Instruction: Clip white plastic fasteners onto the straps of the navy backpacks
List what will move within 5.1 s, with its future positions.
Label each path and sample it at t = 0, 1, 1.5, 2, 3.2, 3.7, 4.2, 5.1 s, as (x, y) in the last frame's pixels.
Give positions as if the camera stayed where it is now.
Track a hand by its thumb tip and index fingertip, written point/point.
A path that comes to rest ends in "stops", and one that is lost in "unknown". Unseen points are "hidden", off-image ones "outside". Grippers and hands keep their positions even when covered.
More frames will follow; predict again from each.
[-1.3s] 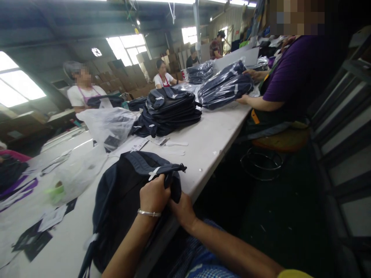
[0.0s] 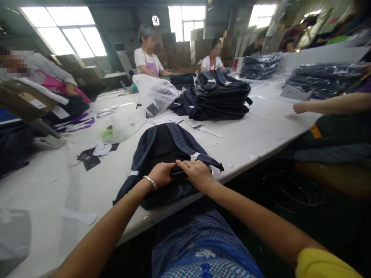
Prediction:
navy backpack with white strap fasteners: (168, 162) (163, 158) (163, 154) (161, 157) (160, 162) (159, 161) (157, 163) (161, 160)
left hand: (175, 178)/(180, 167) (155, 173)/(161, 168) (162, 190)/(166, 181) (157, 188)/(161, 180) (138, 183)/(130, 173) (133, 181)/(133, 180) (126, 197)/(127, 193) (131, 190)/(133, 185)
right hand: (186, 176)/(178, 161) (174, 201)/(163, 183) (176, 197)/(167, 180) (166, 173)/(155, 167) (173, 177)/(163, 172) (172, 180)/(161, 175) (173, 182)/(158, 182) (172, 186)/(159, 188)

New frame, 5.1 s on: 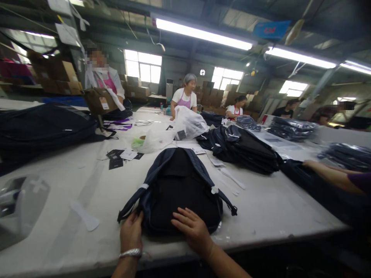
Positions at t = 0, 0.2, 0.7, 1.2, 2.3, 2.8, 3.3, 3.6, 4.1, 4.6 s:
navy backpack with white strap fasteners: (181, 189) (181, 191) (182, 191) (183, 191) (182, 192) (191, 173) (185, 179) (186, 187) (183, 194) (186, 195)
left hand: (142, 209)/(144, 203) (142, 212)/(141, 205) (134, 219)/(135, 208) (142, 216)/(149, 195) (177, 233)/(184, 215) unknown
right hand: (185, 225)/(173, 222) (188, 224)/(176, 220) (183, 238)/(175, 222) (179, 228)/(176, 215) (185, 250)/(180, 230) (219, 228)/(214, 220) (236, 225)/(230, 218) (216, 218)/(228, 201) (220, 211)/(228, 199) (223, 210)/(222, 203)

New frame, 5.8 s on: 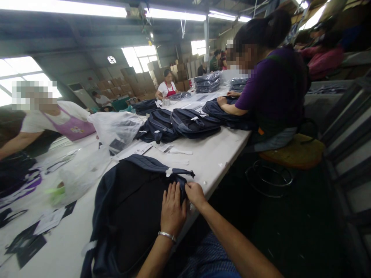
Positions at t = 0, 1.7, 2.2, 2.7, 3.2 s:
navy backpack with white strap fasteners: (134, 212) (123, 191) (72, 116) (104, 152) (148, 184)
left hand: (184, 199)/(180, 184) (110, 227)/(121, 206) outside (51, 185)/(82, 174) (98, 197)/(94, 197)
right hand: (185, 184)/(182, 191) (150, 206)/(133, 202) (69, 93)/(82, 95) (124, 132)/(136, 136) (163, 175)/(167, 177)

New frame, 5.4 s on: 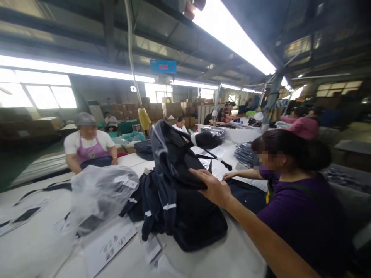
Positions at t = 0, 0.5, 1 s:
navy backpack with white strap fasteners: (183, 166) (184, 194) (183, 195)
right hand: (201, 188)/(190, 172) (198, 223)/(189, 211) (215, 191)/(206, 181)

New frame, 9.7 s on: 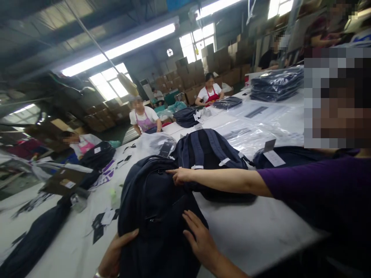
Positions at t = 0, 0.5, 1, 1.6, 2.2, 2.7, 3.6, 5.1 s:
navy backpack with front zipper and tags: (159, 220) (161, 230) (162, 235) (158, 247) (137, 253) (129, 251) (125, 248) (127, 260)
left hand: (140, 231)/(143, 221) (135, 256)/(139, 245) (133, 268)/(134, 261) (130, 271)/(137, 265) (120, 247)/(127, 245) (113, 241)/(115, 235) (124, 239)/(130, 234) (107, 256)/(115, 256)
right hand: (187, 231)/(183, 214) (173, 198)/(168, 189) (170, 199)/(166, 200) (158, 245)/(154, 227) (163, 215)/(166, 213) (150, 223)/(155, 222) (146, 223)/(152, 221) (113, 262)/(116, 250)

